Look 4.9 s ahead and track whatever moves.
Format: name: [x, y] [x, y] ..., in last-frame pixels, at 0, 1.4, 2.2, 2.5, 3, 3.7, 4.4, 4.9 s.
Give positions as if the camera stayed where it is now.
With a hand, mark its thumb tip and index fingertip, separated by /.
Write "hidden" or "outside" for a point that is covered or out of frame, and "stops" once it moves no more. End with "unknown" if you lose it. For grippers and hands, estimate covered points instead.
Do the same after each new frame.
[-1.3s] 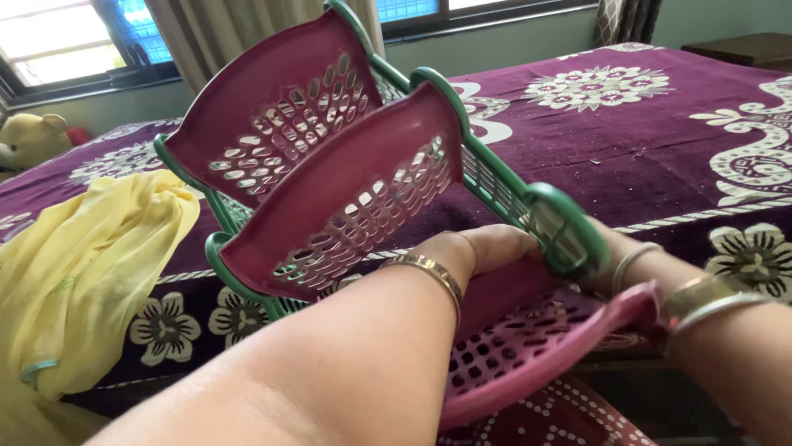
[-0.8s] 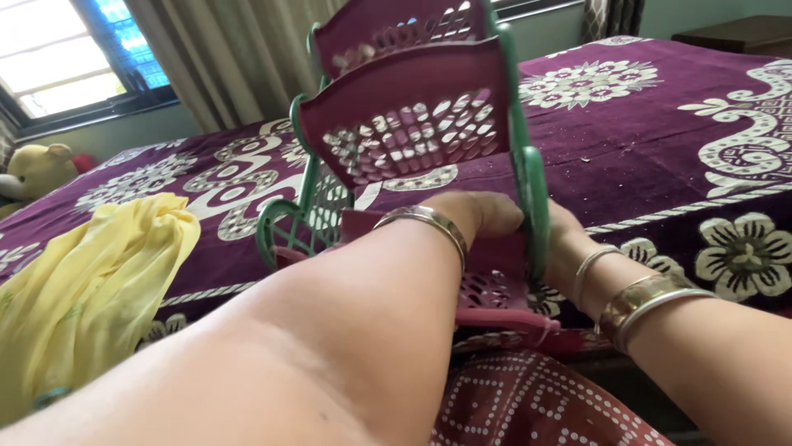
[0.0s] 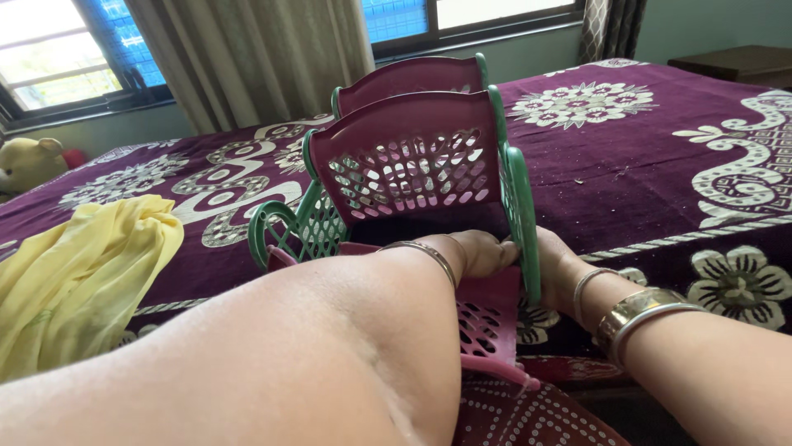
pink and green plastic rack: [406, 167] [421, 197] [342, 157] [336, 167] [347, 166] [398, 157] [398, 149] [382, 150]
pink perforated plastic shelf tray: [473, 316] [408, 329] [445, 262] [431, 254] [439, 239] [401, 248] [412, 254] [410, 251]
left hand: [516, 246]/[496, 261] [305, 186]/[278, 173] [291, 238]/[298, 245] [254, 218]/[277, 247] [296, 236]/[297, 209] [443, 210]/[426, 167] [347, 238]/[258, 169] [332, 322]/[331, 288]
right hand: [504, 239]/[501, 250] [596, 71]/[606, 58] [377, 218]/[337, 200] [352, 206]/[316, 196] [412, 231]/[432, 190] [520, 186]/[506, 179] [587, 176]/[557, 175] [359, 252]/[380, 151]

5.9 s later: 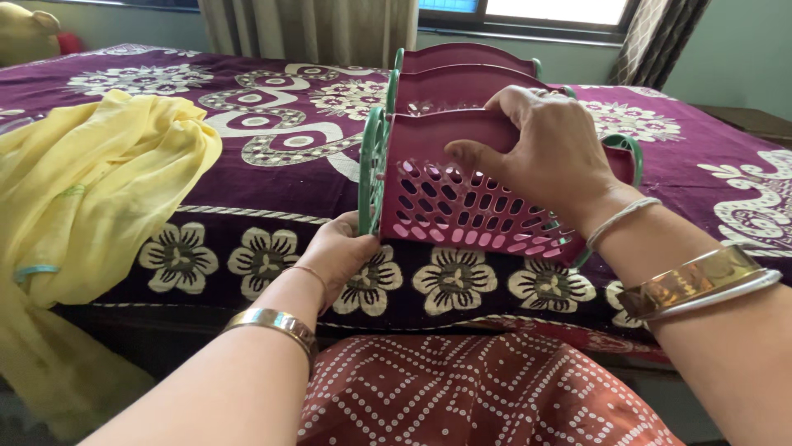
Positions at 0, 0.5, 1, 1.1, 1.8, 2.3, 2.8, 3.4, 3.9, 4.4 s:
pink and green plastic rack: [468, 102] [466, 103] [467, 102] [467, 102] [466, 99] [467, 95] [465, 100] [478, 106] [489, 101] [490, 99]
pink perforated plastic shelf tray: [485, 186] [484, 187] [483, 188] [484, 188] [493, 187] [495, 181] [496, 186] [500, 189] [505, 187] [499, 192]
left hand: [383, 241]/[388, 222] [386, 244]/[391, 221] [390, 249]/[393, 218] [389, 250]/[391, 216] [383, 245]/[385, 215] [385, 240]/[384, 213] [406, 243]/[398, 225] [451, 239]/[357, 176] [509, 222]/[513, 123] [579, 205]/[585, 110]
right hand: [450, 162]/[494, 120] [451, 161]/[495, 119] [461, 140]/[498, 133] [458, 137]/[495, 131] [467, 127]/[506, 130] [466, 121]/[507, 129] [454, 130]/[494, 132] [590, 257]/[576, 229] [566, 261]/[565, 248] [577, 239]/[565, 241]

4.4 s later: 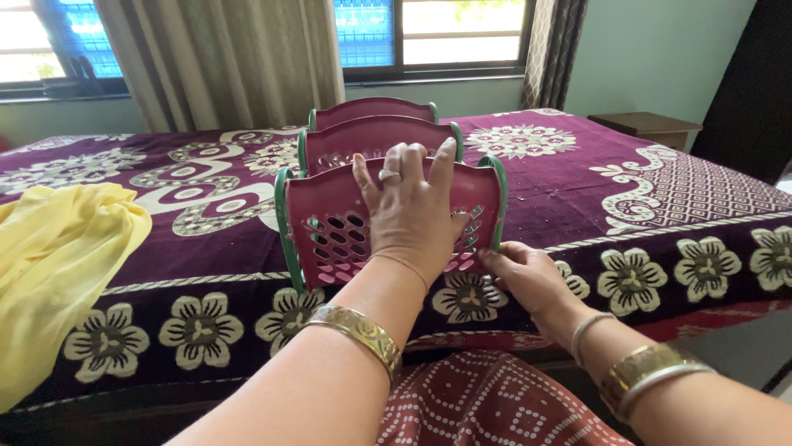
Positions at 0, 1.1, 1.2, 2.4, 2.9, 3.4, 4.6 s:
left hand: [468, 223]/[448, 143] [462, 229]/[433, 163] [460, 230]/[433, 162] [451, 228]/[438, 164] [430, 220]/[438, 158] [431, 223]/[443, 160] [451, 232]/[445, 148]
right hand: [483, 251]/[479, 254] [529, 193]/[516, 191] [517, 188]/[510, 180] [495, 204]/[494, 192] [494, 199]/[495, 194] [484, 191]/[507, 212] [491, 180]/[497, 202]

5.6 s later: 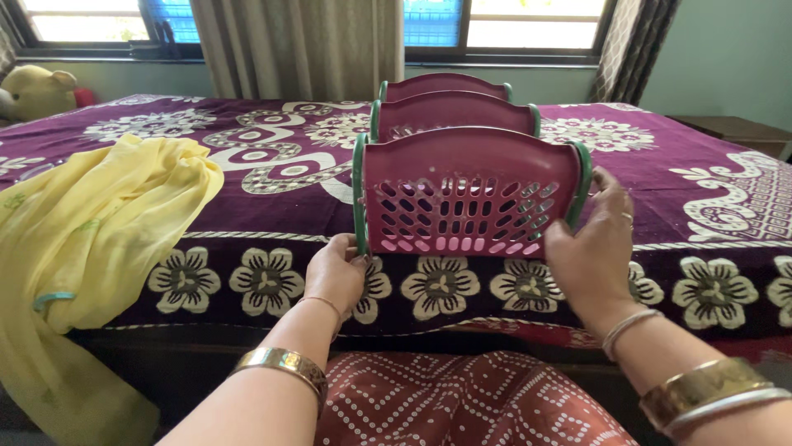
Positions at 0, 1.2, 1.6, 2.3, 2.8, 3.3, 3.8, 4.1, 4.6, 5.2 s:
pink and green plastic rack: [454, 121] [435, 123] [445, 122] [452, 121] [455, 126] [451, 127] [460, 124] stops
left hand: [364, 257]/[362, 242] [359, 255]/[353, 247] [362, 237]/[329, 212] [356, 165]/[357, 153] [359, 166]/[363, 158] [362, 217]/[349, 171] [394, 241]/[327, 205] [493, 204]/[486, 98] [515, 188]/[555, 121] [513, 196]/[546, 131]
right hand: [555, 218]/[595, 171] [406, 187]/[408, 135] [411, 190]/[415, 135] [409, 188]/[418, 134] [412, 189]/[418, 138] [432, 200]/[446, 129] [561, 241]/[555, 246] [566, 231]/[564, 244] [591, 139]/[577, 151] [592, 186]/[570, 207]

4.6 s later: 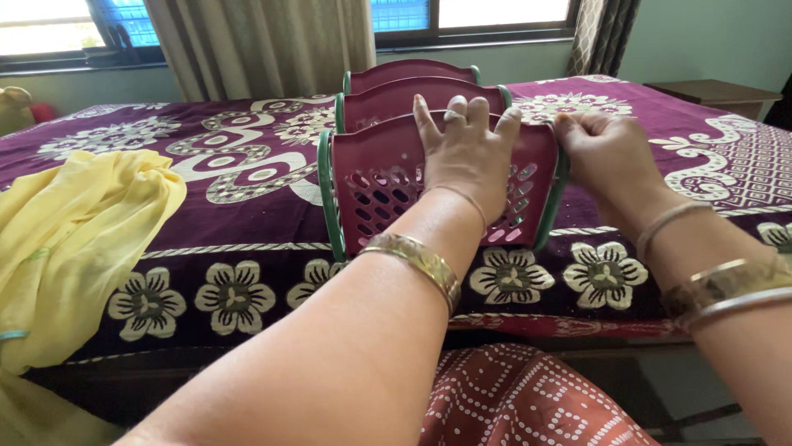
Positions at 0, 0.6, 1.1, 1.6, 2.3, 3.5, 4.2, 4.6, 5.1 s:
left hand: [484, 177]/[519, 103] [483, 185]/[511, 115] [504, 206]/[509, 115] [505, 208]/[510, 115] [500, 198]/[516, 115] [482, 173]/[518, 111] [494, 195]/[520, 111] [492, 188]/[521, 109] [429, 138]/[382, 79]
right hand: [558, 119]/[545, 132] [562, 168]/[543, 191] [546, 250]/[548, 232] [542, 247]/[542, 237] [552, 132]/[535, 143] [550, 140]/[533, 142] [546, 182]/[540, 169] [547, 184]/[543, 168] [547, 179]/[549, 165]

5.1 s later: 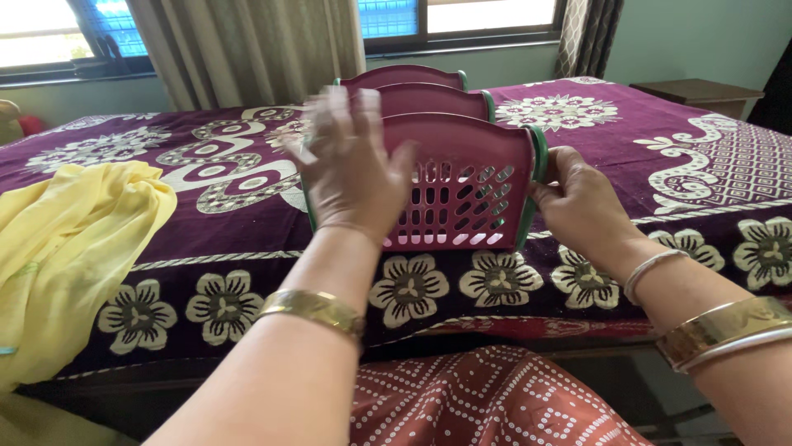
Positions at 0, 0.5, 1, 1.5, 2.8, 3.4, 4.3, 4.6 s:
pink and green plastic rack: [411, 109] [408, 113] [392, 119] [390, 117] [407, 82] [392, 96] [389, 95] [401, 103]
pink perforated plastic shelf tray: [427, 183] [426, 186] [425, 192] [423, 192] [404, 190] [380, 233] [443, 236] [454, 240]
left hand: [413, 144]/[364, 87] [330, 173]/[324, 184] [331, 196]/[306, 166] [320, 177]/[316, 146] [302, 159]/[289, 128] [477, 254]/[444, 250] [462, 211]/[472, 199] [465, 209]/[475, 201]
right hand: [531, 183]/[533, 168] [526, 185]/[541, 164] [367, 143]/[362, 96] [345, 163]/[342, 145] [508, 162]/[501, 169] [497, 168]/[489, 180] [493, 170]/[476, 176] [487, 185]/[474, 191]

